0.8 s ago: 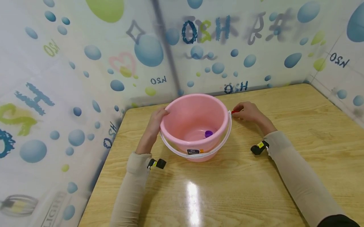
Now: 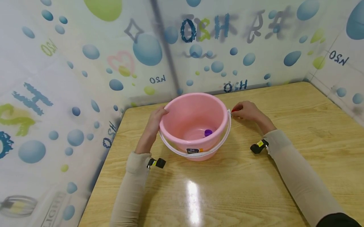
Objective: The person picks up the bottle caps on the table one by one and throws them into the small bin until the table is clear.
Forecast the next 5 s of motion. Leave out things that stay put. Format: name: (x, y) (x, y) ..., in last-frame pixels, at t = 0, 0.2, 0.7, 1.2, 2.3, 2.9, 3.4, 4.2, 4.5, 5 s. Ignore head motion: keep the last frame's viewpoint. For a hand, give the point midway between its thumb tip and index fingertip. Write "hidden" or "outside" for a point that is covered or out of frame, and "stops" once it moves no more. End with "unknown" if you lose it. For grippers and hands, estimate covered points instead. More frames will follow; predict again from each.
red bottle cap: (235, 110) (235, 110) (235, 110) (235, 110) (236, 107) (236, 104) (236, 102) stops
right hand: (230, 112) (230, 112) (229, 112) (229, 112) (231, 109) (232, 106) (231, 103) stops

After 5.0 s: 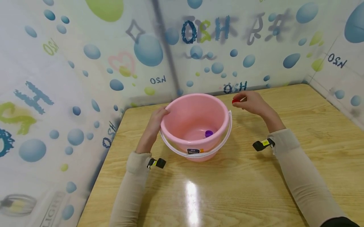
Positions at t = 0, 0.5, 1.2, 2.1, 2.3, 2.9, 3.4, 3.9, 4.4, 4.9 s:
red bottle cap: (235, 101) (235, 100) (233, 102) (230, 105) stops
right hand: (231, 102) (230, 102) (228, 104) (225, 107) stops

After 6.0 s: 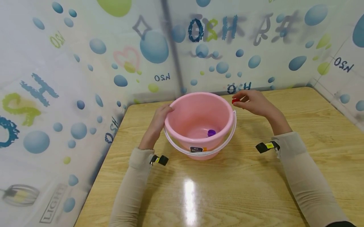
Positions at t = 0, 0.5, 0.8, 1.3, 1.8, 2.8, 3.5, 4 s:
right hand: (230, 101) (229, 103) (229, 103) (229, 104) (228, 104) (225, 107) (226, 105) (228, 104)

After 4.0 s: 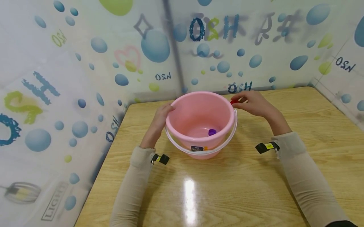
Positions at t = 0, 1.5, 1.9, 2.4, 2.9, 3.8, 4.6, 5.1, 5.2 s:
red bottle cap: (234, 102) (241, 93) (240, 93) (239, 93) (238, 93) (233, 95) (232, 94) (228, 90) (227, 89)
right hand: (229, 103) (233, 94) (233, 95) (231, 94) (230, 95) (227, 98) (227, 97) (221, 92) (221, 92)

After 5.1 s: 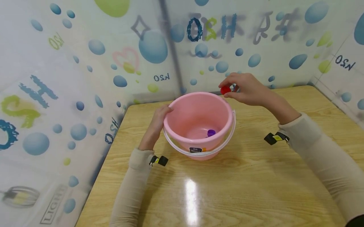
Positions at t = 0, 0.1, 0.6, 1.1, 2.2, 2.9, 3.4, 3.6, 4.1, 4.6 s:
red bottle cap: (225, 90) (224, 90) (223, 89) (220, 90) (212, 94) (206, 102) (205, 102) (206, 104) hidden hidden
right hand: (219, 93) (219, 92) (217, 91) (215, 93) (206, 98) (201, 107) (200, 107) (201, 108) (205, 102) (218, 83)

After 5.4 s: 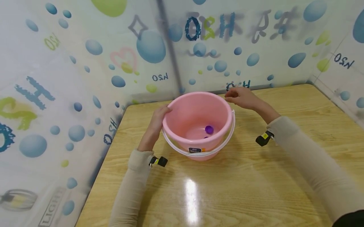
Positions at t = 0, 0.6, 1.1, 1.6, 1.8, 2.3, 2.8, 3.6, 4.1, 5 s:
right hand: (223, 98) (224, 107) (224, 112) (225, 114) (226, 114) (226, 113) (226, 114) (227, 115) (228, 114) (228, 111)

